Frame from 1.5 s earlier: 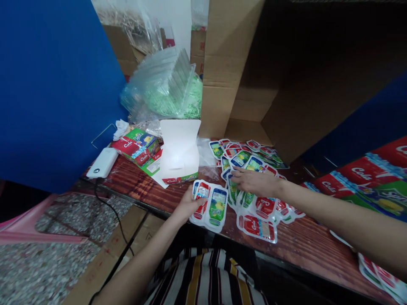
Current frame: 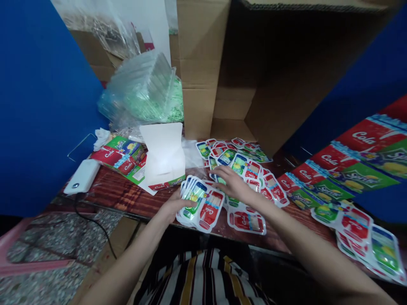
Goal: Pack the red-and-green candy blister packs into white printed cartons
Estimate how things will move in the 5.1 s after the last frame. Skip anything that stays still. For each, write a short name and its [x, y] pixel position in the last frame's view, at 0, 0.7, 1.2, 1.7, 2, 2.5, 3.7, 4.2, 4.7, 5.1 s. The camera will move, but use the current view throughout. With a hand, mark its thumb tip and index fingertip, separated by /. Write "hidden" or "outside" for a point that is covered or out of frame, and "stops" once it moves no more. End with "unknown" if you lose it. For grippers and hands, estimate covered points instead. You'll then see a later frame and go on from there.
small bunch of red-and-green candy blister packs: hidden hidden hidden hidden hidden hidden [256, 205] [253, 201] [250, 198] [252, 222]
right hand: [214, 187]/[208, 173] [247, 175]/[242, 176] [263, 173]/[252, 174] [242, 189]/[238, 193] [236, 180]/[232, 184] [247, 170]/[242, 173] [255, 200]/[254, 191] unknown

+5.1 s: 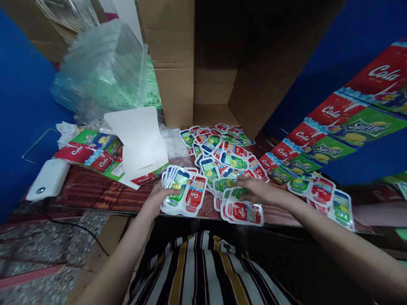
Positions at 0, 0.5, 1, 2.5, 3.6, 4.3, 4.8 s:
stack of red-and-green candy blister packs: [184, 192] [184, 193] [183, 192] [189, 192] [195, 196] [198, 191] [197, 190]
small bunch of red-and-green candy blister packs: [237, 202] [233, 199] [223, 187] [216, 192] [207, 196] hidden hidden
left hand: [184, 191]/[178, 180] [182, 191]/[178, 181] [181, 192]/[177, 181] [187, 191]/[184, 177] [194, 193]/[197, 175] [193, 188]/[187, 170] [195, 187]/[188, 163]
right hand: [241, 198]/[233, 190] [237, 194]/[231, 193] [223, 178]/[222, 183] [223, 178]/[215, 182] [196, 190]/[165, 169] [198, 189]/[190, 176] [199, 190]/[189, 178]

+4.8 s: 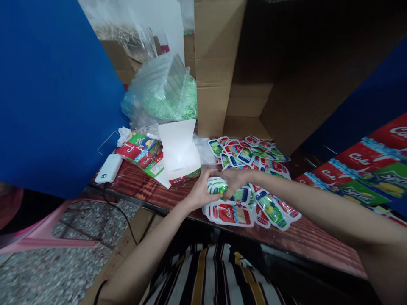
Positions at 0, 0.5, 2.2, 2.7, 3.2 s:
stack of red-and-green candy blister packs: [224, 199] [225, 181] [223, 189] [228, 194] [226, 194]
left hand: [222, 195]/[218, 172] [219, 200]/[205, 170] [222, 186]/[222, 184] [224, 188]/[226, 187] [223, 188]/[226, 188]
right hand: [226, 200]/[216, 186] [228, 184]/[232, 166] unknown

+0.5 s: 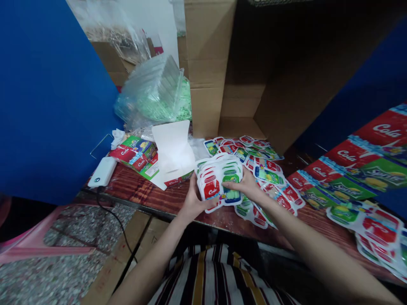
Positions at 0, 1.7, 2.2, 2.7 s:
stack of red-and-green candy blister packs: [220, 181] [218, 189] [223, 194] [221, 194]
left hand: [214, 200]/[200, 170] [217, 186]/[218, 184] [219, 188]/[222, 187] [218, 188]/[222, 188]

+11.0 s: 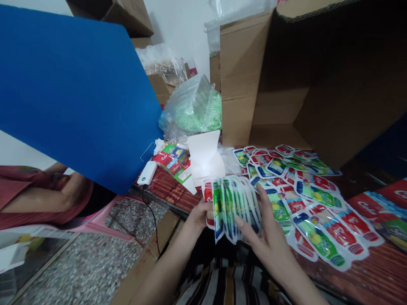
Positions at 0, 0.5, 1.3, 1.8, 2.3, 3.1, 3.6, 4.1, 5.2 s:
stack of red-and-green candy blister packs: [231, 208] [209, 161] [207, 167] [206, 170] [223, 193] [225, 195] [229, 201] [230, 203] [226, 201]
white printed carton: [207, 161] [207, 161] [207, 161] [202, 159] [222, 176] [229, 177] [228, 182] [227, 184] [223, 181]
left hand: [221, 207]/[222, 197] [211, 166]/[208, 158] unknown
right hand: [240, 218]/[259, 187] [219, 160]/[226, 142] unknown

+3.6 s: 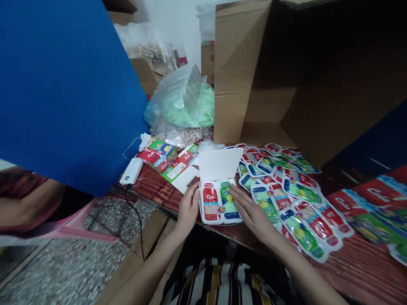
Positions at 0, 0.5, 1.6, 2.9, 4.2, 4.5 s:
stack of red-and-green candy blister packs: [220, 202] [221, 203] [217, 202] [222, 217] hidden hidden
white printed carton: [220, 184] [219, 184] [215, 182] [222, 196] [218, 205] [218, 205]
left hand: [196, 191]/[200, 183] [208, 195]/[208, 185] [197, 197]/[200, 189] [207, 193]/[206, 186] [212, 228]/[216, 212] [212, 225]/[217, 211]
right hand: [237, 204]/[229, 190] [233, 195]/[230, 182] [199, 195]/[205, 184] [229, 192]/[228, 182] [233, 225]/[223, 206] [235, 223]/[223, 207]

